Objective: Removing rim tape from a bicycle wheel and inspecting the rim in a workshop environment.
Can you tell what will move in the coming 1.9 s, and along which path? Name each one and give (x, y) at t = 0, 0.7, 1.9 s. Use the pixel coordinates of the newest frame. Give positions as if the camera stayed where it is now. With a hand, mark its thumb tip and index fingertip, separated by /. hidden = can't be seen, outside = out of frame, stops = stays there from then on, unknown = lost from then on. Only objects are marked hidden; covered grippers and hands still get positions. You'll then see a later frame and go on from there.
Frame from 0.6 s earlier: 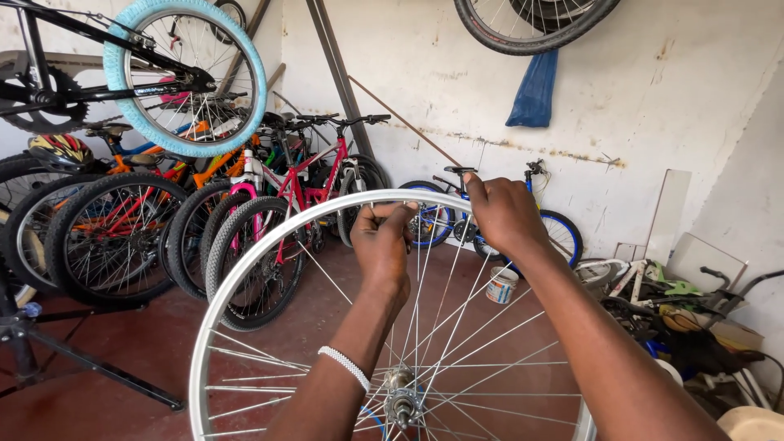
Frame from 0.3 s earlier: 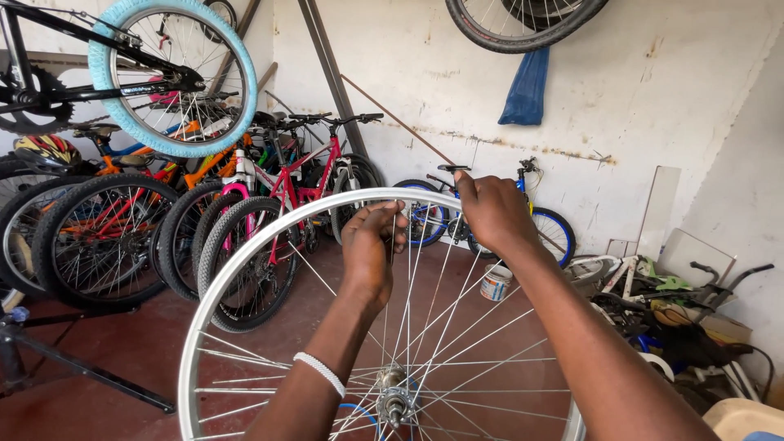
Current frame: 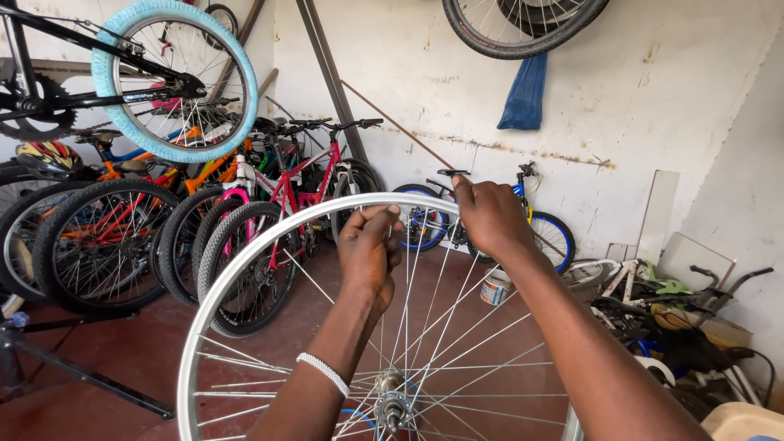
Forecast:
silver spoked bicycle wheel: (391, 394) (394, 394) (417, 389)
small metal hand tool: hidden (333, 241) (388, 187)
left hand: (394, 209)/(388, 212) (358, 247)/(357, 250) (400, 222)/(390, 173)
right hand: (461, 181)/(464, 229) (466, 181)/(467, 230) (406, 189)/(403, 184)

